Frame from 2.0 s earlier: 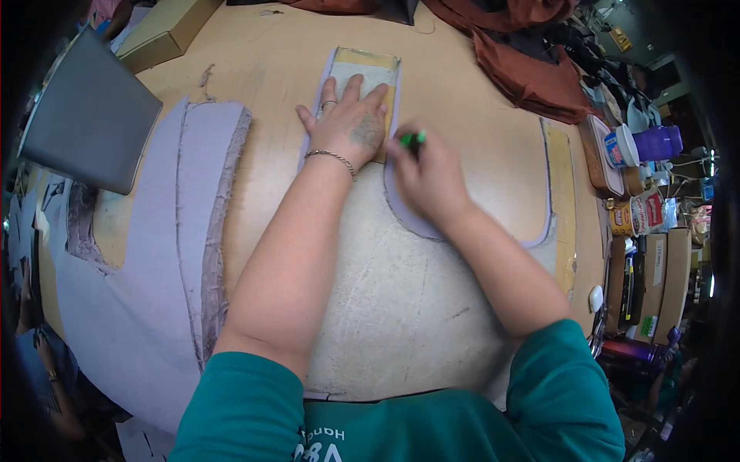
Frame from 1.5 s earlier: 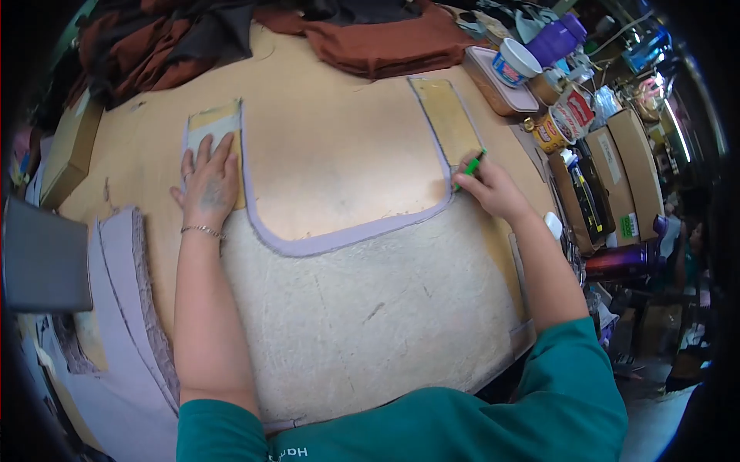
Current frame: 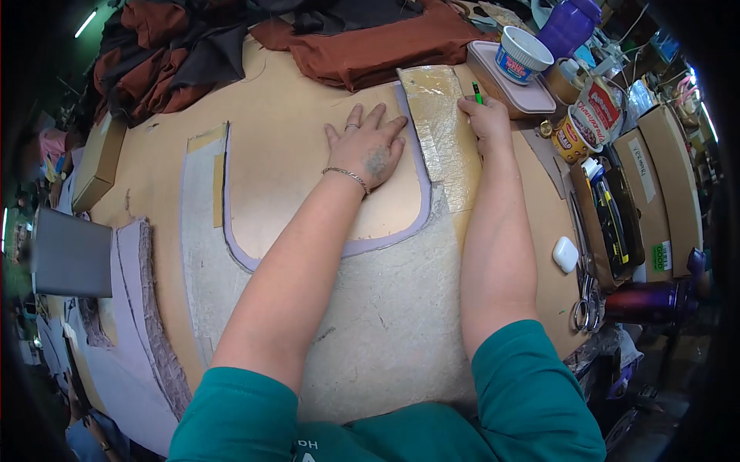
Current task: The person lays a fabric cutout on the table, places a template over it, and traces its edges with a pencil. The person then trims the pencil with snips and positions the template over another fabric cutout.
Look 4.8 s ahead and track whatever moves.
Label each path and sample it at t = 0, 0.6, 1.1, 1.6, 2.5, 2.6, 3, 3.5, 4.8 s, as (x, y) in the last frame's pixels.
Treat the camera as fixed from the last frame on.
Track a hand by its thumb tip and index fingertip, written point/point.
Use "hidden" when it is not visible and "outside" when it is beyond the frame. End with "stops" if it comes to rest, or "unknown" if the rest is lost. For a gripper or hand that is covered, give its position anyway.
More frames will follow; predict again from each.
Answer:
green pencil: (478, 96) (465, 103) (473, 100) (437, 165) (342, 206) (292, 235) (265, 273) (364, 228) (431, 63)
U-shaped template with yellow tape: (370, 323) (373, 320) (340, 301) (329, 302) (313, 305) (304, 309) (298, 314) (327, 303) (334, 294)
left hand: (399, 140)/(399, 119) (397, 139)/(396, 119) (457, 273)/(460, 224) unknown
right hand: (459, 100)/(462, 103) (457, 110)/(465, 107) (458, 104)/(458, 106) (423, 171)/(429, 167) (329, 216)/(334, 208) (282, 247)/(287, 239) (259, 277)/(255, 270) (355, 251)/(356, 241) (419, 59)/(424, 59)

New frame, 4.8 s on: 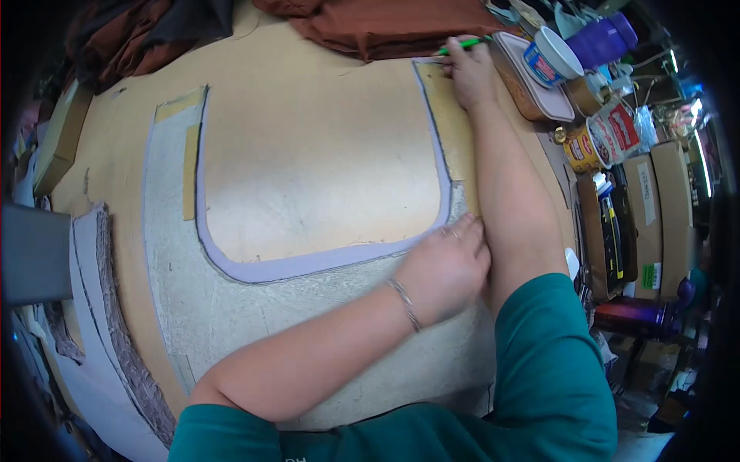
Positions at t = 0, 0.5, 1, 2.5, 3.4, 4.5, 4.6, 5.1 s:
green pencil: (460, 46) (474, 51) (494, 70) (538, 229) (536, 331) hidden hidden hidden
U-shaped template with yellow tape: (335, 306) (378, 323) (388, 316) (394, 321) (346, 359) (665, 375) (687, 329) (691, 257)
lavender fabric cutout: (330, 260) (330, 260) (330, 260) (330, 260) (330, 260) (350, 308) (352, 304) (344, 313)
left hand: (483, 268)/(476, 242) (468, 150)/(452, 96) (478, 175)/(460, 104) (473, 174)/(461, 107) (165, 371)/(166, 360) (200, 372)/(162, 350) (198, 372)/(173, 354) (188, 380)/(176, 367)
right hand: (449, 40)/(453, 41) (452, 46)/(460, 47) (487, 63)/(489, 66) (524, 226)/(529, 219) (518, 340)/(523, 331) (653, 430)/(660, 410) (673, 393)/(676, 374) (688, 328)/(686, 311)

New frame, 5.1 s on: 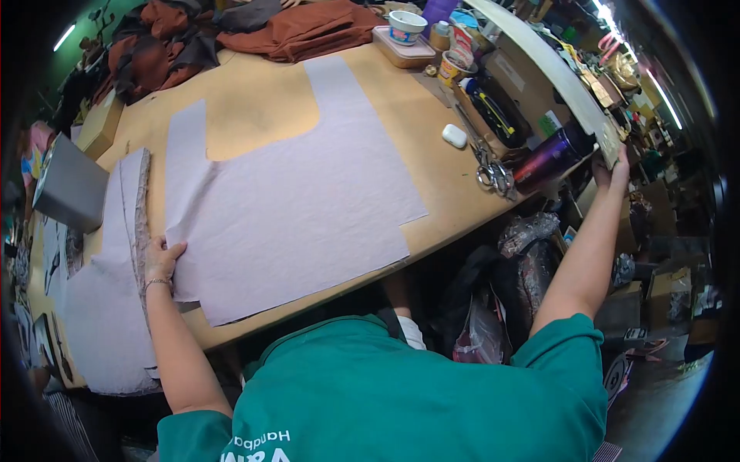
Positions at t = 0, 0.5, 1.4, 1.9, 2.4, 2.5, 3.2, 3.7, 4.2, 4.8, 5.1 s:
green pencil: hidden (445, 165) (417, 140) (390, 164) (365, 261) (360, 261) (327, 257) (330, 257) (343, 249) (358, 257) (369, 262)
U-shaped template with yellow tape: (555, 75) (567, 103) stops
lavender fabric cutout: (301, 214) (290, 217) outside outside outside outside outside outside hidden hidden hidden
black thread snips: hidden hidden hidden hidden hidden hidden hidden (467, 159) (436, 201) (382, 254) (409, 230)
left hand: (181, 244)/(175, 242) (168, 226)/(167, 219) unknown
right hand: (621, 144)/(611, 135) (441, 161)/(443, 162) (406, 146)/(414, 144) (378, 164)/(375, 158) (397, 269)/(390, 255) (439, 230)/(439, 214) (479, 166)/(482, 165) (477, 171)/(482, 165) (438, 206)/(434, 186) (383, 268)/(383, 240) (403, 244)/(411, 222)

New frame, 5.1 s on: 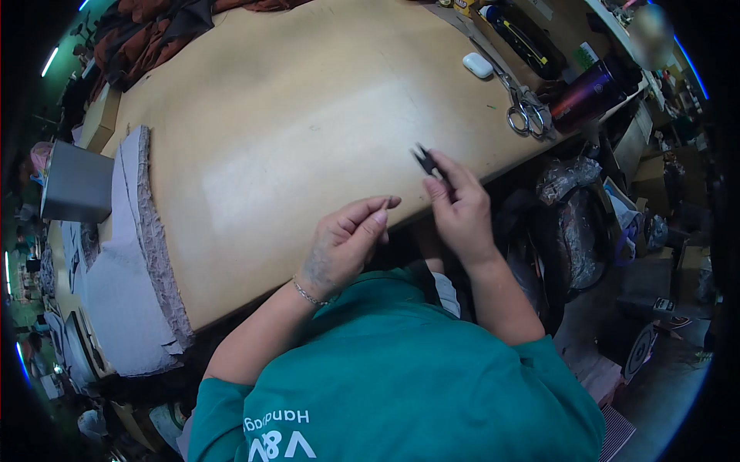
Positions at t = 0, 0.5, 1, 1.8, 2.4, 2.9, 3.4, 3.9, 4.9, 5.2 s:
green pencil: (383, 209) (394, 213) (399, 208) (404, 209) (408, 217) (407, 218) (408, 222) (406, 218) (392, 213) (361, 246)
black thread snips: (431, 167) (431, 179) (423, 204) (438, 204) (434, 214) (440, 210) (453, 194) (432, 213) (476, 174) (511, 71)
left hand: (382, 212)/(394, 201) (392, 217)/(402, 206) (399, 218)/(406, 204) (401, 218)/(408, 204) (407, 223)/(410, 206) (408, 227)/(409, 210) (413, 231)/(409, 214) (412, 228)/(407, 211) (392, 216)/(393, 204) (365, 207)/(373, 200)
right hand: (425, 185)/(433, 158) (431, 196)/(437, 168) (430, 214)/(434, 183) (437, 220)/(441, 188) (438, 229)/(441, 195) (442, 225)/(447, 193) (448, 210)/(456, 184) (435, 226)/(438, 196) (461, 185)/(470, 150) (510, 79)/(525, 63)

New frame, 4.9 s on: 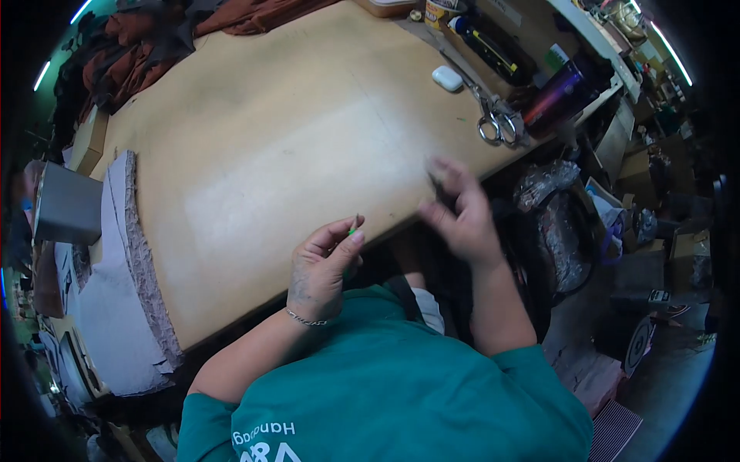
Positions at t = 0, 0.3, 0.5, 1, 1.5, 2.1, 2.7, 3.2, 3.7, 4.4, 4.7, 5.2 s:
green pencil: (353, 233) (338, 259) (320, 242) (387, 84) (425, 84) stops
lavender fabric cutout: (116, 323) (116, 323) (116, 323) (116, 323) (108, 343) (107, 335) (99, 337) (80, 347) (200, 262) (262, 187) (261, 212) (139, 52)
black thread snips: (441, 188) (479, 81) hidden hidden hidden hidden hidden hidden hidden hidden hidden hidden
left hand: (358, 236)/(360, 223) (331, 228)/(341, 221) (297, 216)/(311, 209) (127, 220)/(130, 220) (111, 247)/(113, 251) (114, 242)/(114, 248) (102, 234)/(102, 246) unknown
right hand: (425, 200)/(434, 166) (478, 89)/(493, 72) (407, 133)/(409, 101) (380, 111)/(378, 98) (413, 101)/(421, 92) (412, 101)/(422, 94) (414, 100)/(422, 93) (401, 94)/(414, 77) (295, 142)/(293, 121) (395, 150)/(414, 140) (410, 150)/(404, 139) outside

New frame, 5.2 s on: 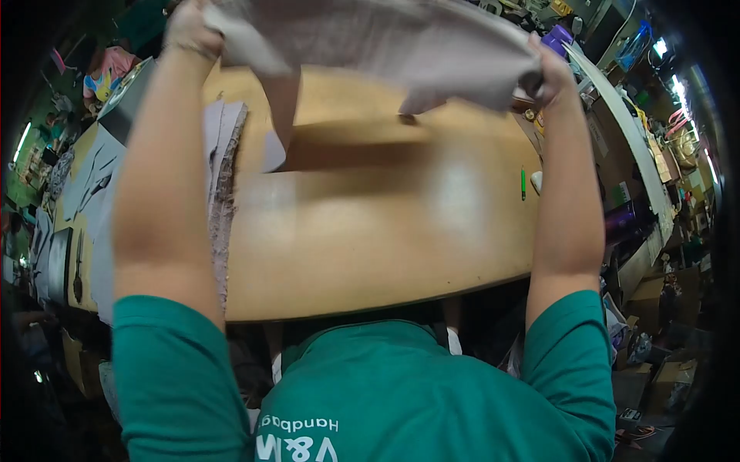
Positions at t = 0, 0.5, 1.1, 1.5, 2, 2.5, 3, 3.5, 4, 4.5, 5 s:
U-shaped template with yellow tape: (630, 127) (630, 127) (630, 127) (630, 127) (630, 127) (630, 127) (630, 127) (630, 127) (630, 127) (636, 139) (662, 126)
lavender fabric cutout: (382, 40) (361, 162) (378, 197) (379, 216) (378, 215) (381, 220) (383, 231) (376, 236) (389, 216) stops
left hand: outside/(231, 4) (235, 147)/(244, 151) (260, 206)/(267, 202) (268, 140)/(267, 163) (303, 83)/(306, 65) (320, 166)/(298, 135) (346, 223)/(327, 181) (347, 220)/(329, 179) (364, 221)/(354, 173) (381, 275)/(373, 222) (382, 279)/(372, 227)
right hand: (525, 39)/(512, 48) (475, 158)/(477, 159) (504, 205)/(504, 182) (465, 204)/(480, 177) (433, 208)/(450, 181) (431, 208)/(448, 181) (467, 125)/(480, 128) (452, 77)/(463, 72) (616, 189)/(623, 175) (679, 236)/(667, 227) (701, 217)/(697, 205)

